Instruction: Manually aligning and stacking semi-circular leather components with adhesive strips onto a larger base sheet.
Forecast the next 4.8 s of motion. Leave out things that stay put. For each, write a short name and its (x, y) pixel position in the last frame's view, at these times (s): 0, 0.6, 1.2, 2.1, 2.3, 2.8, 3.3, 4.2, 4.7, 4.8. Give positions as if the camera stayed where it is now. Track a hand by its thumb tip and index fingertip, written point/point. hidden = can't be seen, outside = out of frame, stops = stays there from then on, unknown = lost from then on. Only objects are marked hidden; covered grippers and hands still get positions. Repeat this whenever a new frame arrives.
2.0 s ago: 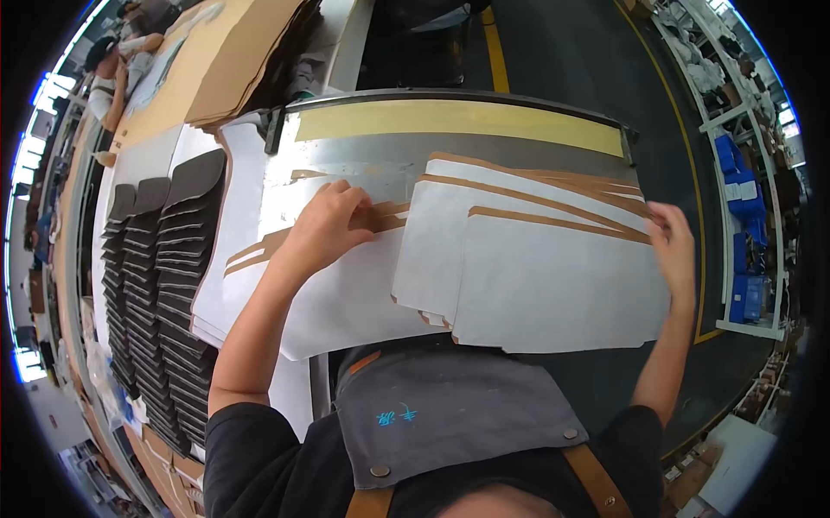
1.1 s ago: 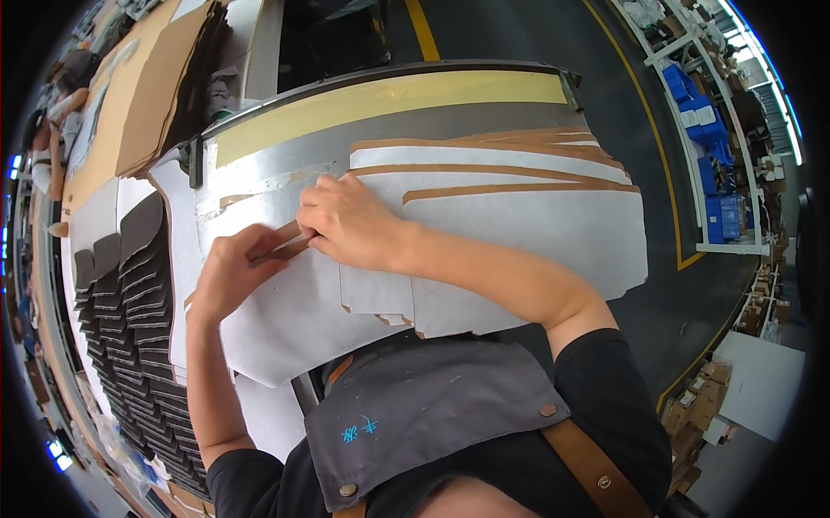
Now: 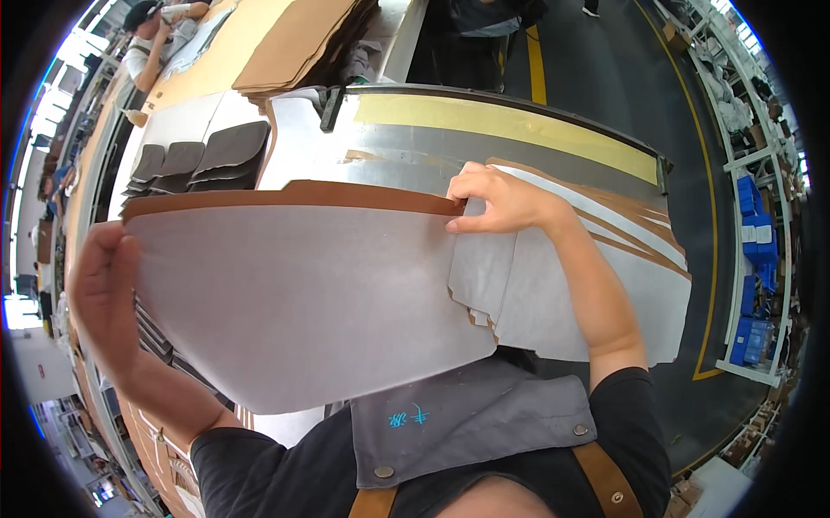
white-backed leather panel with brown edge: (311, 291) (338, 90) (520, 168) (512, 166) (508, 163) (515, 165) stops
right hand: (455, 229)/(459, 210) (613, 74)/(596, 80) (539, 168)/(538, 140) (538, 175)/(540, 143) (537, 174)/(538, 142) (537, 174)/(539, 143) (535, 174)/(539, 144) (539, 173)/(545, 141) (589, 168)/(605, 146) (610, 175)/(626, 152)

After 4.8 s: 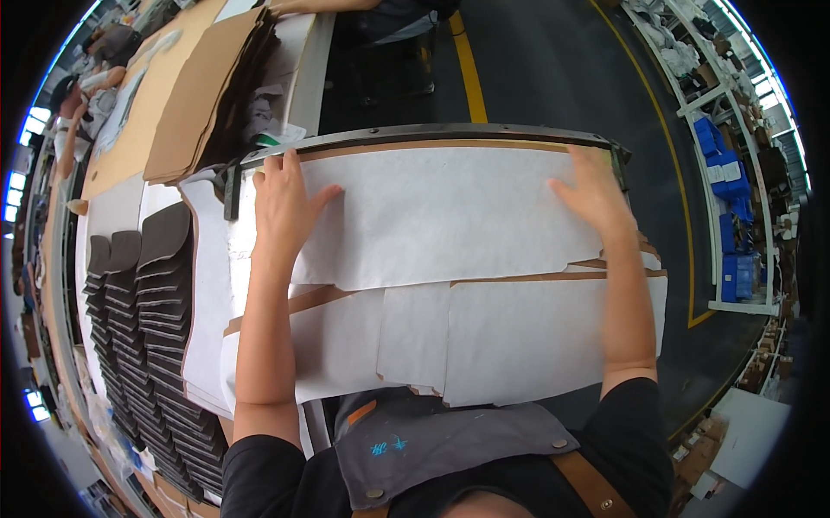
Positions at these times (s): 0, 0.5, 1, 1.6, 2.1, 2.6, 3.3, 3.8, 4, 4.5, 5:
white-backed leather panel with brown edge: (441, 214) (474, 209) (500, 332) stops
white-backed leather panel with brown edge: (337, 343) (337, 343) (321, 352) (290, 397) (448, 279) (457, 238) (447, 212) stops
left hand: (328, 191)/(292, 153) (300, 163)/(274, 116) (320, 295)/(312, 263) (111, 423)/(87, 396) (328, 182)/(328, 162) (325, 222)/(327, 213) (405, 214)/(398, 169) (415, 206)/(398, 163) (416, 202)/(401, 161) (419, 204)/(401, 160) (411, 205)/(394, 159)
right hand: (556, 179)/(572, 147) (663, 176)/(660, 147) (620, 255)/(627, 228) (364, 303)/(321, 208) (567, 176)/(560, 179) (602, 159)/(590, 166) (488, 199)/(484, 164) (485, 195)/(485, 159) unknown

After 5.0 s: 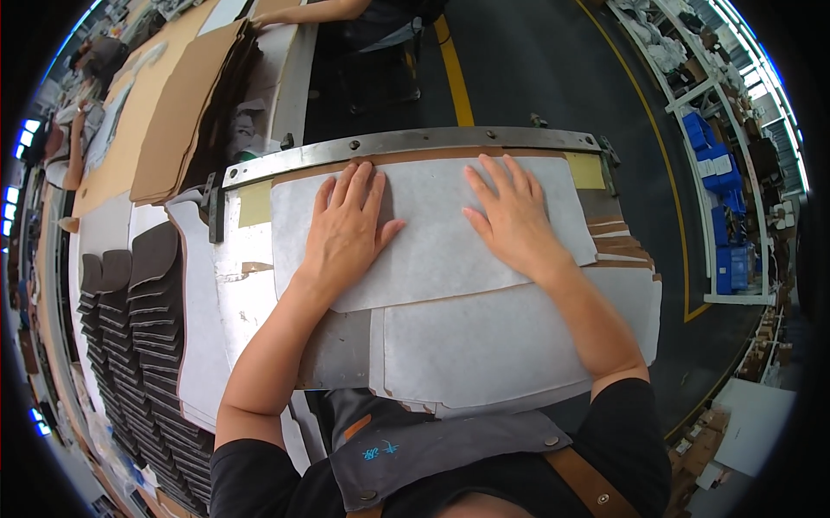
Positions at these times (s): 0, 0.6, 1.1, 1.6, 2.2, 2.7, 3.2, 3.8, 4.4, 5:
white-backed leather panel with brown edge: (432, 227) (429, 229) (430, 234) (432, 228) (436, 218) (506, 266) (549, 337) (503, 338) (513, 343) (517, 343)
left hand: (396, 219)/(377, 173) (399, 220)/(374, 176) (396, 225)/(372, 181) (376, 212)/(351, 166) (312, 192)/(284, 167) (247, 216)/(234, 166) (361, 294)/(341, 219) (378, 266)/(374, 251) (369, 265)/(364, 266) (447, 276)/(454, 259)
right hand: (469, 211)/(472, 173) (471, 211)/(474, 172) (472, 215)/(476, 175) (485, 201)/(497, 161) (551, 163)/(567, 145) (688, 229)/(687, 202) (693, 303)/(691, 286) (621, 284)/(618, 277) (600, 287)/(601, 287) (587, 286)/(586, 279)

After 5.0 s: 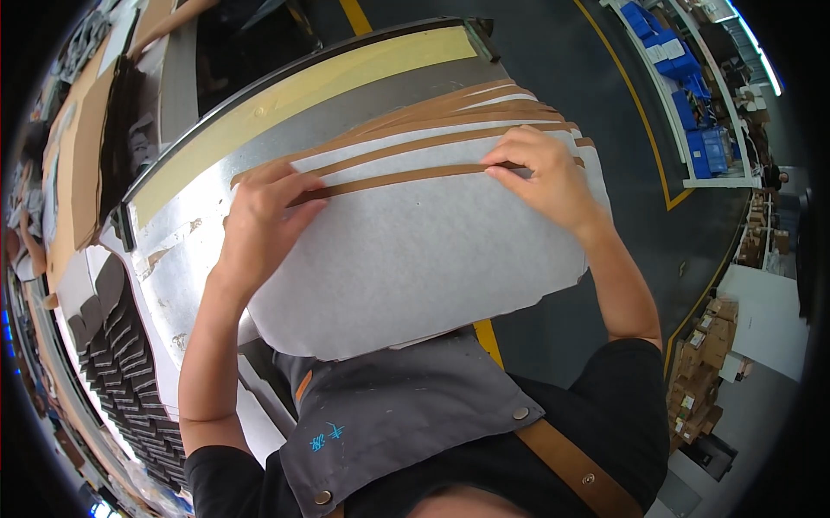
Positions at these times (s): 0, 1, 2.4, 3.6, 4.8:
white-backed leather panel with brown edge: (418, 256) (424, 255) (416, 239) (337, 220) (315, 228)
stack of white panels with narrow brown edges: (418, 223) (418, 223) (422, 237) (313, 206) (303, 232)
left hand: (314, 205)/(316, 186) (326, 202)/(329, 191) (351, 203)/(321, 180) (156, 291)/(129, 259) (231, 228)/(209, 183)
right hand: (495, 173)/(491, 165) (517, 170)/(521, 167) (534, 262)/(509, 237) (615, 164)/(612, 114) (468, 102)/(469, 71)

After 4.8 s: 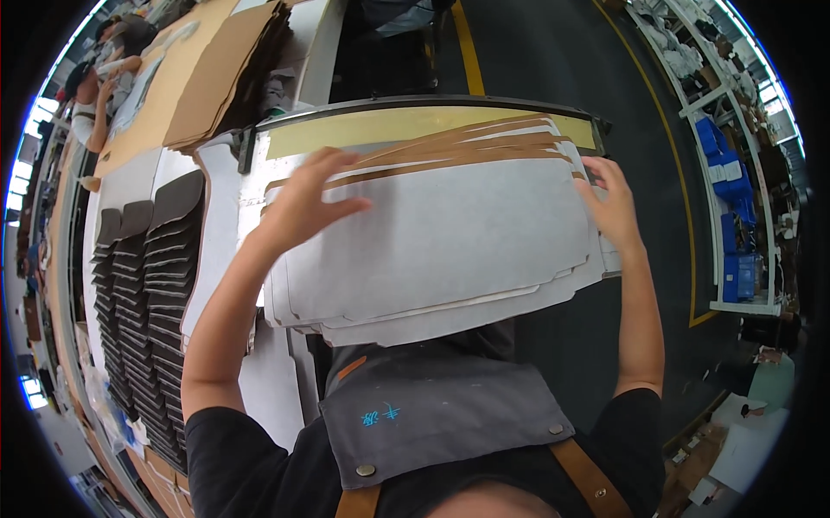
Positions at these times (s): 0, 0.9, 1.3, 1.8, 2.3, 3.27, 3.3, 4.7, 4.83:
white-backed leather panel with brown edge: (434, 236) (437, 255) (423, 235) (429, 249) (497, 232) (224, 255) (228, 255) (234, 242) (234, 242)
stack of white panels with narrow brown edges: (434, 233) (439, 243) (429, 239) (437, 252) (496, 228) (232, 258) (236, 258) (237, 243) (237, 243)
stack of white panels with wide brown tabs: (275, 382) (275, 382) (275, 382) (275, 382) (275, 382) (275, 382) (275, 382) (277, 417) (273, 422)
left hand: (361, 203)/(357, 156) (409, 204)/(392, 181) (407, 183)/(391, 148) (420, 216)/(395, 184) (469, 245)/(453, 187) (183, 234)/(174, 213) (187, 238)/(177, 218) (279, 470)/(275, 459) (278, 473)/(264, 466)
right hand: (577, 182)/(584, 158) (514, 146)/(531, 153) (571, 219)/(559, 234) (494, 296)/(494, 274) (557, 296)/(566, 267) (231, 216)/(237, 204) (229, 223)/(236, 210) (293, 300)/(282, 273) (287, 305)/(282, 281)

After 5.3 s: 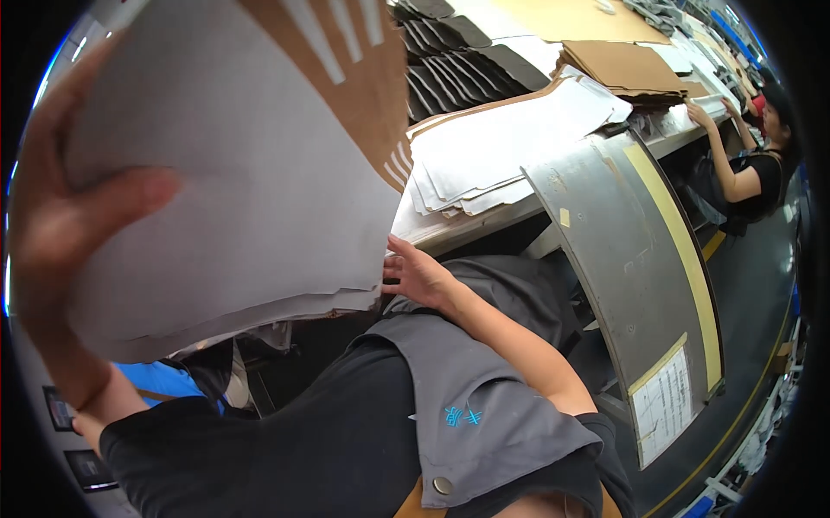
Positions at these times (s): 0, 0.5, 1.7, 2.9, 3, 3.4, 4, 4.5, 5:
white-backed leather panel with brown edge: hidden hidden (497, 155) (494, 159) (489, 159) (435, 98) (343, 163) (375, 217) (380, 226)
stack of white panels with narrow brown edges: hidden hidden (497, 153) (493, 157) (488, 155) (435, 106) (348, 173) (374, 221) (379, 226)
stack of white panels with wide brown tabs: (240, 181) (549, 173) (562, 258) stops
left hand: (111, 217)/(102, 102) outside (421, 175)/(416, 178) (439, 181)/(433, 179) (437, 184)/(432, 182) (408, 205)/(412, 202) (249, 283)/(263, 262) (284, 225)/(279, 220) (279, 251)/(279, 241)
right hand: (392, 233)/(375, 243) (648, 309)/(639, 282) (605, 122)/(613, 132) (574, 122)/(581, 111) (573, 112)/(578, 99) (443, 21)/outside (354, 69)/(369, 52) (473, 145)/(489, 116) (449, 140)/(476, 129)

